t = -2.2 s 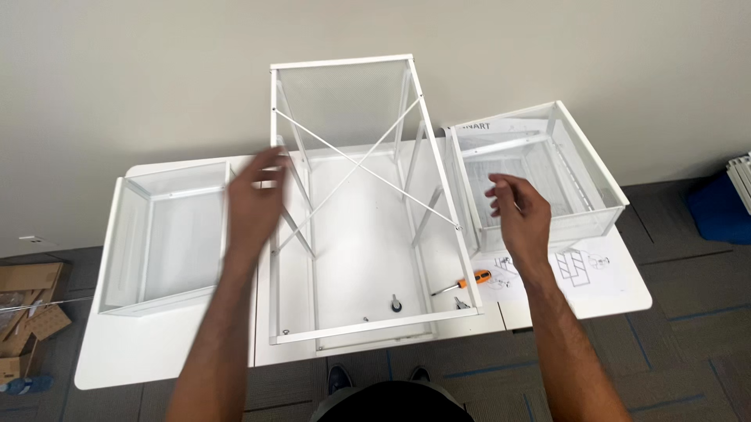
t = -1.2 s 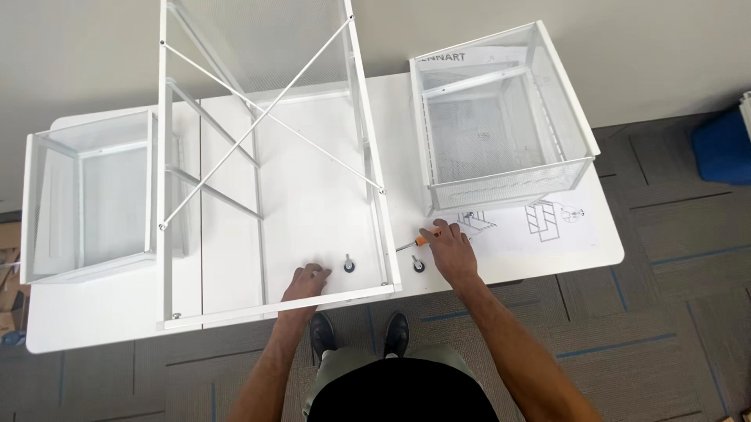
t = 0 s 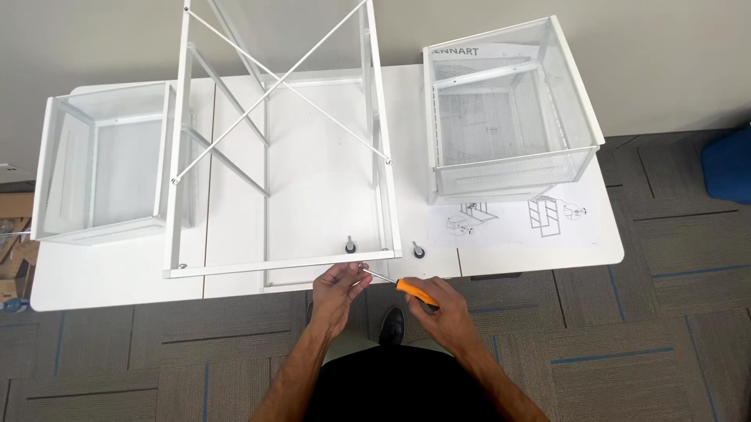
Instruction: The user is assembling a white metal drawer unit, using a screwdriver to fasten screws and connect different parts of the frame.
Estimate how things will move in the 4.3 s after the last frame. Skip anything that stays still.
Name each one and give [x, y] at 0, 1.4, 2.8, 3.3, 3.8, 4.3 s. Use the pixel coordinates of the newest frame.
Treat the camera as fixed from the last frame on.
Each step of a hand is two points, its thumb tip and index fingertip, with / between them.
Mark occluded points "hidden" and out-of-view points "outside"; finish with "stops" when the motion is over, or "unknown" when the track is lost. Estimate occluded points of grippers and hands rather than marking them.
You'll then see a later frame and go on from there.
orange-handled screwdriver: [407, 288] [488, 268] [417, 113] [403, 103] [386, 96] [358, 78]
small metal screw: [363, 268] [440, 216] [291, 125] [293, 120] [278, 114] [247, 95]
left hand: [356, 264]/[362, 266] [318, 211]/[301, 240] [364, 136]/[362, 140] stops
right hand: [409, 299]/[404, 279] [494, 289]/[499, 270] [425, 110]/[435, 101] [409, 107]/[417, 95] [387, 105]/[394, 88] [396, 89]/[387, 29]

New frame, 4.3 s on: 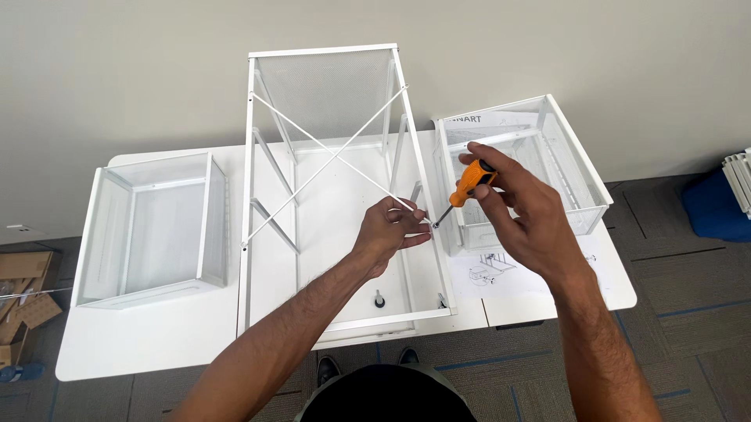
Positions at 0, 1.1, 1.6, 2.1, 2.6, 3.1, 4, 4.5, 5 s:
orange-handled screwdriver: [465, 188] [462, 191] [466, 200] [454, 192] [468, 201] [460, 187] [455, 191] [448, 190] [464, 197]
right hand: [480, 188]/[472, 144] [458, 174]/[459, 155] [453, 181]/[451, 170] [466, 174]/[448, 157] [495, 179]/[473, 177] [485, 171]/[459, 145] [472, 167]/[438, 144] [443, 177]/[442, 152] [452, 177]/[458, 165]

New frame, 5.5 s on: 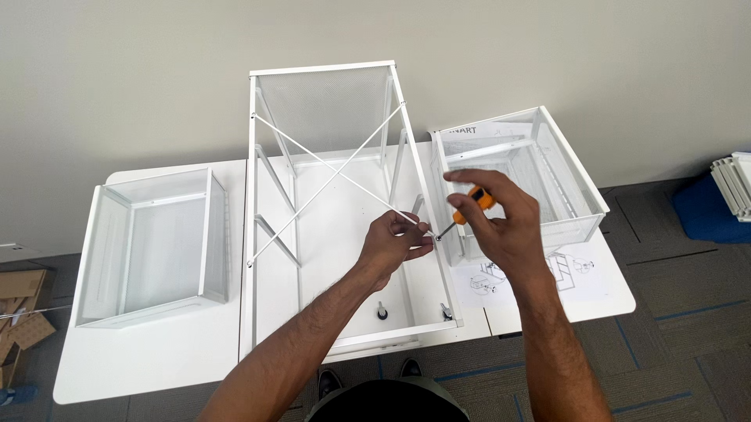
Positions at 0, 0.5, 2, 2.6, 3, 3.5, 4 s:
orange-handled screwdriver: [466, 211] [463, 205] [463, 205] [485, 205] [558, 279] [545, 333] [563, 347]
left hand: [426, 224]/[419, 222] [425, 224]/[419, 223] [426, 225]/[418, 224] [427, 223]/[417, 223] [410, 242]/[391, 219] [479, 302]/[482, 293] [473, 288]/[481, 277]
right hand: [449, 195]/[453, 173] [482, 193]/[456, 160] [468, 199]/[463, 162] [499, 201]/[508, 164] [583, 281]/[567, 267] [557, 335]/[550, 332] [579, 348]/[572, 343]

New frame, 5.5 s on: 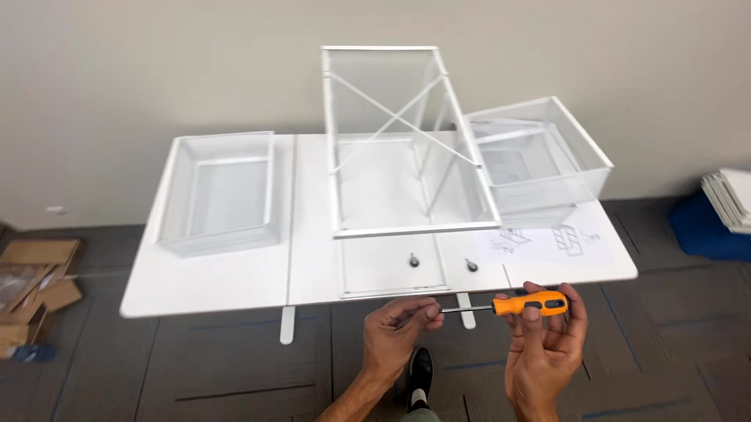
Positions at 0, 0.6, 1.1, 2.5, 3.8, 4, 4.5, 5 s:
orange-handled screwdriver: [510, 306] [461, 272] [487, 206] [370, 122] [323, 118] [325, 116] [326, 114] [313, 103]
small metal screw: [439, 311] [385, 290] [444, 211] [326, 147] [315, 142] [315, 141] [315, 138] [315, 117]
left hand: [434, 311]/[434, 303] [384, 294]/[381, 284] [453, 215]/[447, 204] [328, 174]/[335, 173] [330, 179]/[335, 177] [331, 180]/[334, 176] [332, 175]/[326, 163] [328, 170]/[331, 165]
right hand: [534, 310]/[561, 287] [478, 269]/[507, 247] [511, 197]/[510, 190] [374, 120]/[395, 97] [327, 122]/[316, 98] [328, 124]/[317, 93] [314, 120]/[309, 94] [319, 100]/[291, 86]

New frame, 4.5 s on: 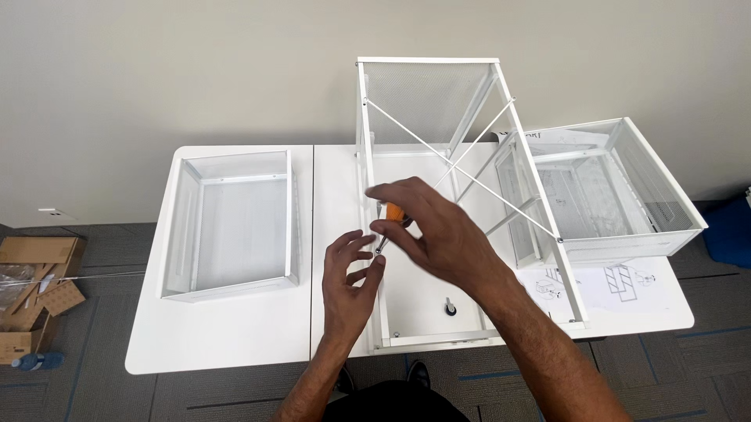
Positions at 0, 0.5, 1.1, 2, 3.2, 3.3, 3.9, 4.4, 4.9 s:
orange-handled screwdriver: [392, 218] [382, 224] [404, 219] [392, 223] [392, 222] [406, 232] [386, 228] [387, 222] [378, 221]
left hand: [381, 259]/[372, 239] [377, 252]/[378, 242] [378, 247]/[384, 244] [379, 250]/[386, 244] [384, 249]/[384, 245] [380, 250]/[386, 247] [378, 249]/[382, 245] [383, 250]/[383, 245] [380, 251]/[388, 250]
right hand: [373, 224]/[369, 190] [391, 218]/[352, 199] [378, 227]/[369, 202] [384, 226]/[360, 211] [373, 233]/[364, 206] [384, 237]/[357, 219] [386, 224]/[357, 199] [378, 231]/[364, 198] [371, 229]/[358, 210]

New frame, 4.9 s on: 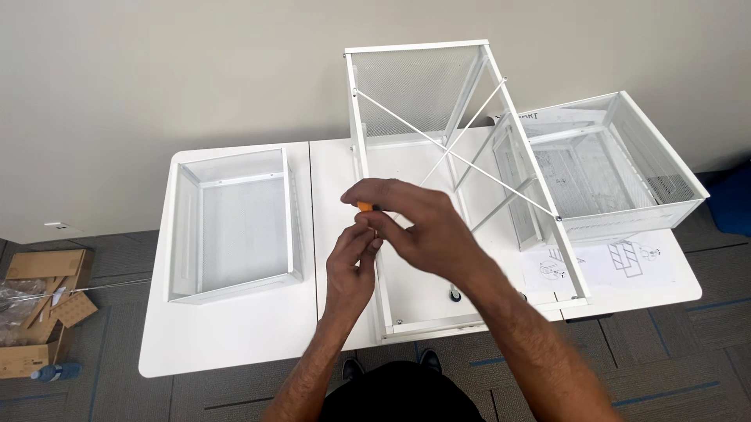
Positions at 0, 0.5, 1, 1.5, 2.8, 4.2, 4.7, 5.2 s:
orange-handled screwdriver: [366, 209] [722, 184] [622, 319] [619, 313] [629, 264] [621, 270] stops
white mesh drawer: [596, 170] [596, 170] [596, 170] [596, 170] [586, 164] [573, 162] stops
left hand: [375, 240]/[383, 239] [328, 268]/[325, 252] [462, 321]/[463, 314] [542, 274]/[556, 253] [532, 249]/[517, 237] [546, 255]/[541, 247] [547, 255]/[541, 247] [555, 256]/[553, 250]
right hand: [360, 217]/[345, 198] outside/[735, 157] [637, 321]/[623, 317] [635, 311]/[629, 311] [616, 249]/[625, 239] [612, 255]/[613, 244] [608, 256]/[607, 245] [610, 256]/[606, 245]

